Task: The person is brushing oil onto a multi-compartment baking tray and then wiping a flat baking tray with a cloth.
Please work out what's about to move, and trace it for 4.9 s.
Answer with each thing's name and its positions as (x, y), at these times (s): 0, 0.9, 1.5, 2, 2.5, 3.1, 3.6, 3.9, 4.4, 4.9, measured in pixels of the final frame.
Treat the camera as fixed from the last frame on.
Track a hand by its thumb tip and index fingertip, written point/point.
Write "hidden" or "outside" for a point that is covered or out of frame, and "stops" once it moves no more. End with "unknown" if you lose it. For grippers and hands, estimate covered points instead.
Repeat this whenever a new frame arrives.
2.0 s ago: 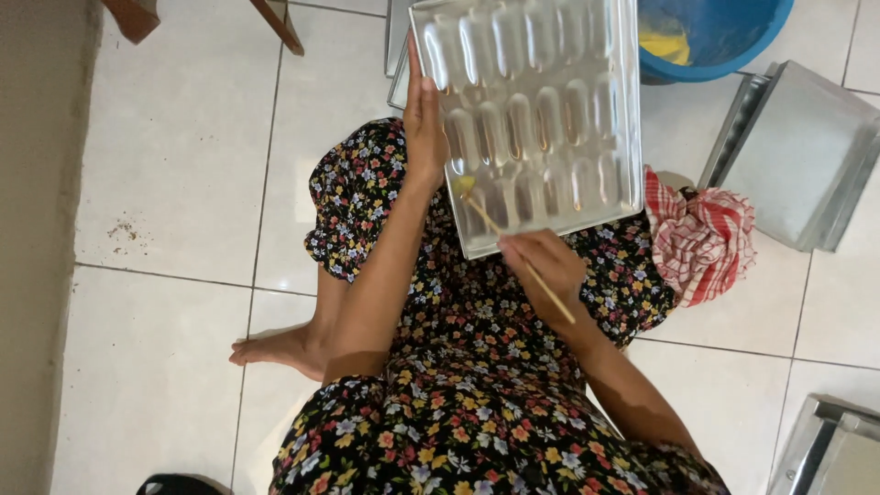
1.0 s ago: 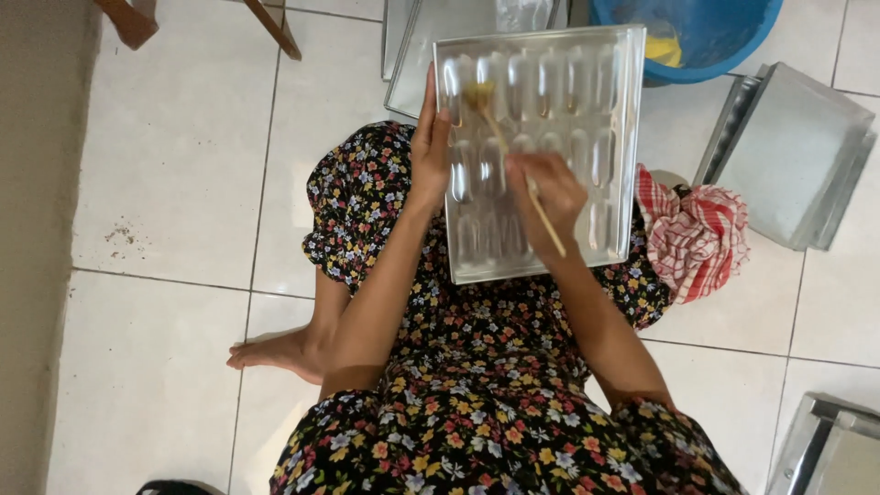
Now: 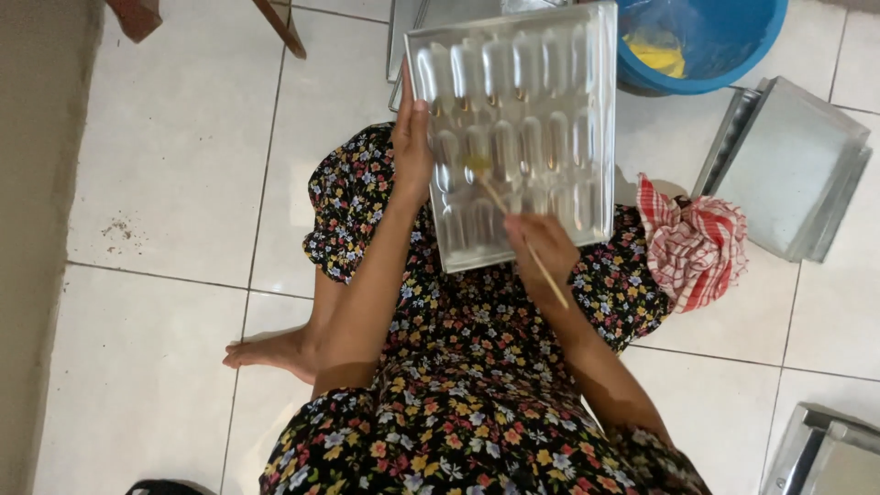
metal baking tray with oval molds: (516, 138) (510, 143) (514, 145) (526, 171) (506, 144) (493, 140) (479, 116) (503, 160) (491, 154) (474, 127)
wooden-handled pastry brush: (517, 231) (518, 186) (522, 178) (546, 141) (540, 207) (547, 237) (550, 282) (572, 174) (562, 225) (563, 268)
left hand: (421, 100)/(403, 64) (414, 100)/(395, 65) (419, 98)/(405, 61) (434, 118)/(422, 81) (411, 99)/(398, 63) (398, 91)/(385, 59) (384, 77)/(366, 41) (414, 104)/(399, 71) (395, 108)/(380, 81) (369, 92)/(354, 66)
right hand: (509, 223)/(508, 221) (509, 178)/(512, 174) (516, 159)/(518, 165) (534, 125)/(539, 123) (529, 196)/(533, 193) (535, 223)/(536, 226) (534, 271)/(539, 268) (563, 157)/(569, 160) (551, 210)/(558, 210) (555, 245)/(554, 245)

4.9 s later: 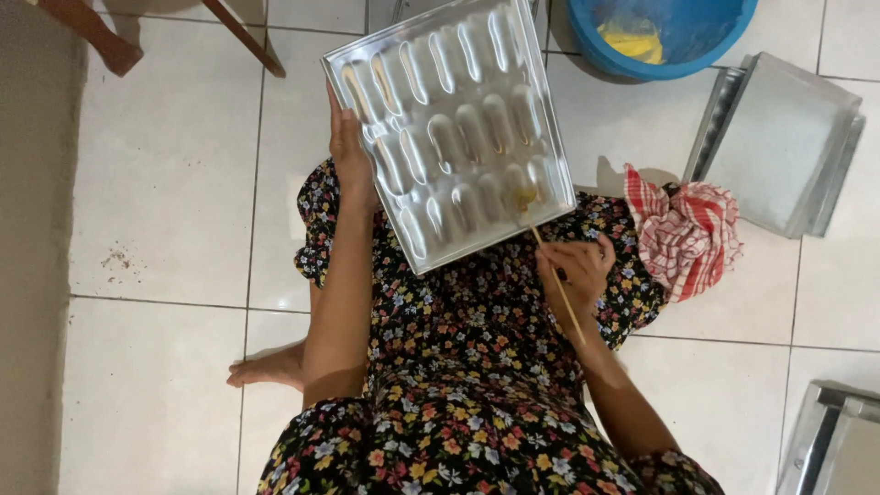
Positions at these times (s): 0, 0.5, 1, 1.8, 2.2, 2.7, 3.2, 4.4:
metal baking tray with oval molds: (454, 135) (452, 140) (514, 143) (512, 182) (520, 200) stops
wooden-handled pastry brush: (553, 268) (569, 226) (656, 145) (502, 174) (471, 199) (513, 190) (553, 184) (480, 228)
left hand: (346, 111)/(331, 86) (345, 119)/(327, 95) (331, 120)/(360, 102) (417, 140)/(402, 108) (434, 161)/(423, 134) (428, 162)/(411, 127) (431, 163)/(413, 128) (423, 161)/(413, 131)
right hand: (543, 246)/(542, 246) (563, 208)/(561, 207) (641, 137)/(648, 136) (485, 163)/(489, 158) (450, 185)/(453, 187) (501, 171)/(503, 173) (551, 167)/(551, 173) (468, 210)/(470, 212)

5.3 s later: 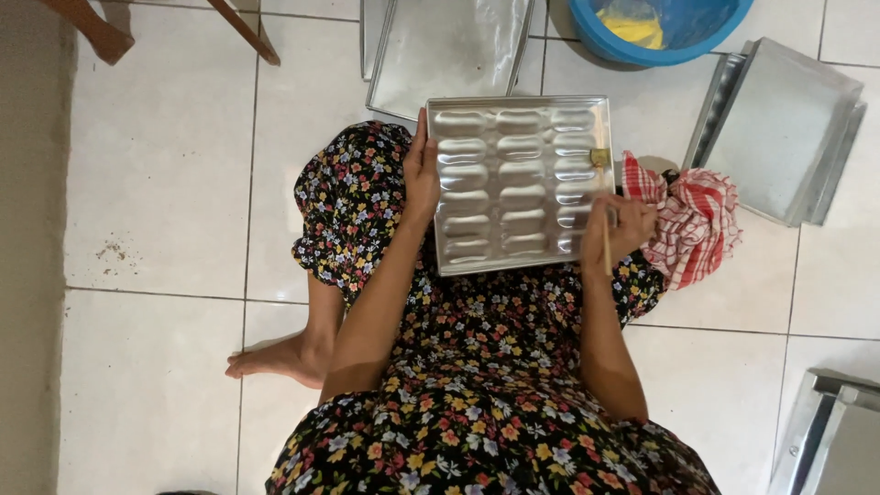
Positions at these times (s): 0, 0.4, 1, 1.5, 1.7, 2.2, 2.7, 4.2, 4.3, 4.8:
metal baking tray with oval molds: (521, 184) (514, 179) (516, 177) (516, 176) (518, 174) (454, 107) (463, 106) (476, 119) stops
wooden-handled pastry brush: (604, 213) (558, 228) (599, 232) (593, 238) (509, 244) (505, 168) (463, 132) (530, 100) (460, 125) (482, 129)
left hand: (431, 139)/(423, 110) (423, 137)/(414, 106) (430, 136)/(416, 107) (449, 145)/(417, 103) (445, 141)/(420, 105) (383, 110)/(346, 78) (384, 105)/(347, 77) (390, 106)/(367, 77) stops
right hand: (603, 194)/(607, 200) (553, 208)/(555, 210) (597, 211)/(595, 222) (590, 217)/(590, 227) (491, 222)/(489, 237) (493, 155)/(493, 159) (453, 117)/(452, 122) (521, 80)/(522, 93) (442, 116)/(454, 118) (468, 117)/(467, 122)

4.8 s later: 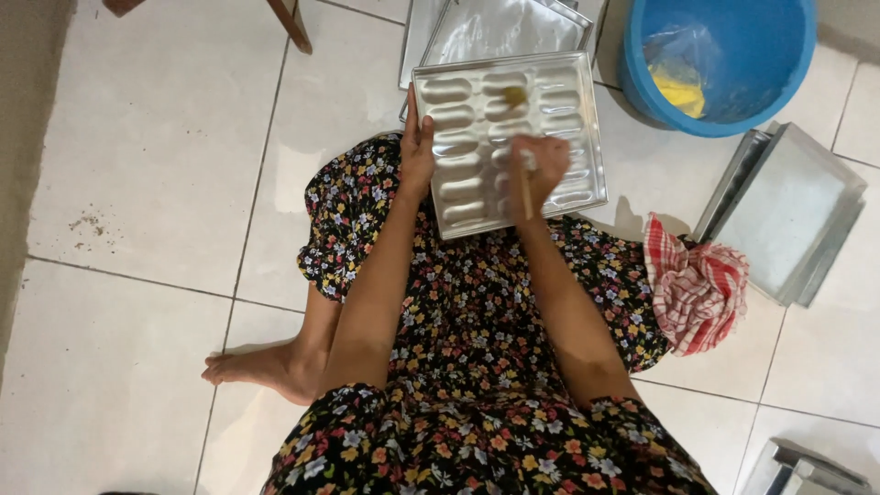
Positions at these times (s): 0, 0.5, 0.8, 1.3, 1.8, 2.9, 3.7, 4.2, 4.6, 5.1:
wooden-handled pastry brush: (521, 154) (552, 157) (507, 175) (475, 200) (457, 217) (476, 250) (463, 175) (493, 248) (498, 193) (506, 130)
right hand: (511, 141)/(506, 145) (550, 144)/(547, 148) (493, 163)/(505, 160) (462, 186)/(454, 190) (440, 206)/(443, 203) (460, 240)/(463, 236) (447, 161)/(449, 159) (475, 227)/(478, 229) (481, 172)/(487, 183) (487, 109)/(490, 109)

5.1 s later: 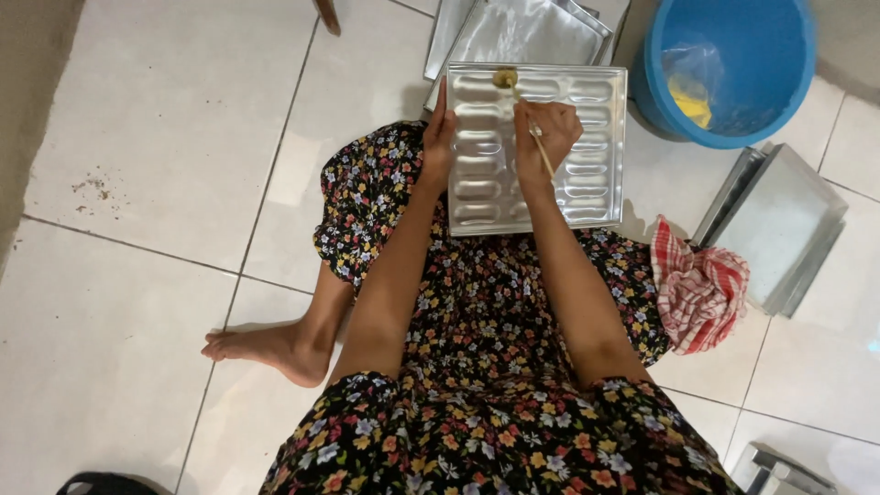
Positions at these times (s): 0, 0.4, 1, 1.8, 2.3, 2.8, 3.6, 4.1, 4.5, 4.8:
metal baking tray with oval molds: (535, 148) (537, 133) (545, 127) (564, 130) (560, 109) (565, 60) outside outside outside outside
wooden-handled pastry brush: (529, 128) (541, 255) (562, 259) (597, 194) (611, 223) (637, 164) (648, 190) (654, 206) stops
left hand: (455, 113)/(443, 82) (456, 100)/(445, 68) (456, 100)/(442, 68) (446, 105)/(443, 74) (427, 91)/(411, 61) (389, 65)/(361, 42) (562, 97)/(541, 66) (832, 214)/(845, 184) (807, 232)/(803, 204) (811, 231)/(813, 206)
right hand: (513, 105)/(516, 106) (526, 230)/(529, 230) (547, 238)/(551, 240) (586, 173)/(582, 181) (597, 203)/(602, 208) (622, 141)/(623, 138) (806, 243)/(790, 221) outside (853, 388)/(856, 382) (850, 388)/(854, 384)

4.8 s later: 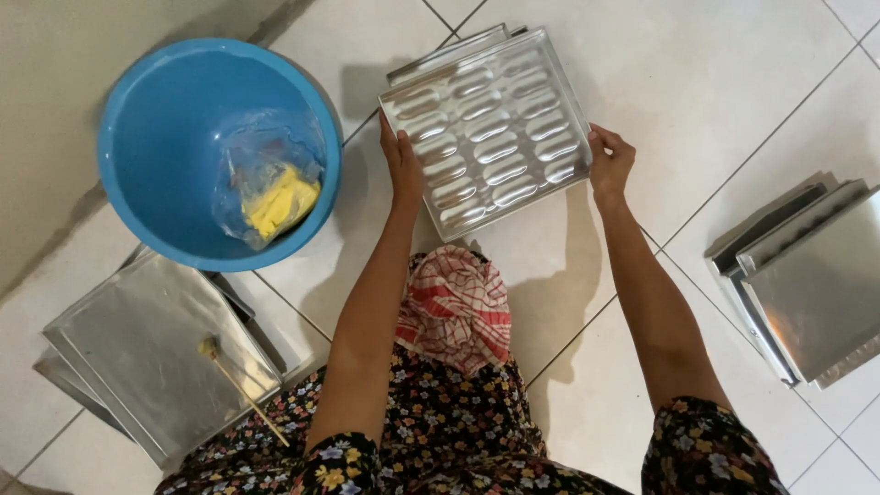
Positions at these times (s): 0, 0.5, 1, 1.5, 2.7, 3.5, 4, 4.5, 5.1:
metal baking tray with oval molds: (487, 133) (493, 131) (491, 134) (492, 131) outside stops
wooden-handled pastry brush: (245, 393) (245, 393) (245, 393) (245, 393) (248, 405) (176, 310) (196, 300) (67, 389) (145, 337)
flat metal baking tray: (164, 357) (164, 357) (164, 357) (164, 357) (187, 330) (168, 412) (91, 456) outside (55, 494)
left hand: (400, 131)/(380, 111) (401, 154)/(384, 140) (415, 147)/(400, 133) (422, 139)/(408, 123) (162, 362)/(124, 358) (154, 448)/(123, 445) (124, 470)/(80, 478) outside outside
right hand: (592, 132)/(590, 124) (592, 124)/(587, 131) (596, 129)/(590, 146) (608, 123)/(604, 126) (258, 346)/(226, 356) (187, 272)/(175, 271) (199, 249)/(173, 265) (74, 318)/(46, 300) (154, 336)/(147, 314)

